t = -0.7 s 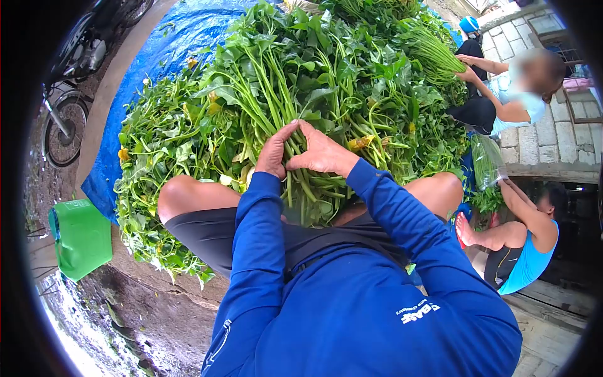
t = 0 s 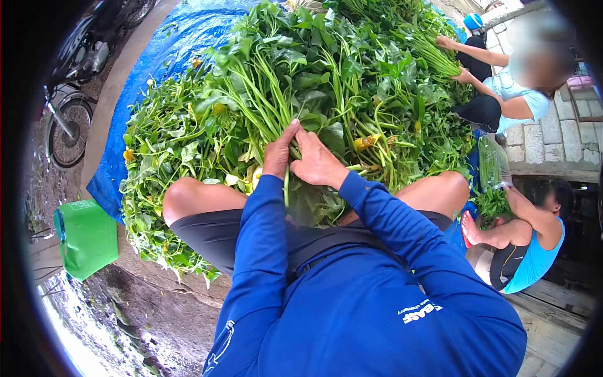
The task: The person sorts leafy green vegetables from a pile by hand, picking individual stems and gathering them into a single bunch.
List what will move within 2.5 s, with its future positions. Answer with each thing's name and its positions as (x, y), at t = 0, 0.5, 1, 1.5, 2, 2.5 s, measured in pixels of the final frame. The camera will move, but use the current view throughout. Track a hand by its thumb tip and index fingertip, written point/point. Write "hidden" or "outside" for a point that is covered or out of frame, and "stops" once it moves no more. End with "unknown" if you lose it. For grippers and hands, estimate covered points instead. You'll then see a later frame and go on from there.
bunch of leafy green stems: (269, 113) (269, 107) (244, 96) (248, 91) (268, 87) (266, 97)
small green leaf with thin stalk: hidden (314, 141) (408, 203) (342, 239) (346, 165) (364, 155)
left hand: (294, 122)/(299, 127) (292, 113)/(298, 115) (266, 102)/(275, 101) (270, 104)/(274, 99) (293, 114)/(298, 104) (284, 111)/(288, 106)
right hand: (297, 164)/(298, 132) (329, 140)/(319, 130) (393, 189)/(397, 180) (348, 221)/(352, 212) (347, 150)/(344, 146) (350, 174)/(345, 170)

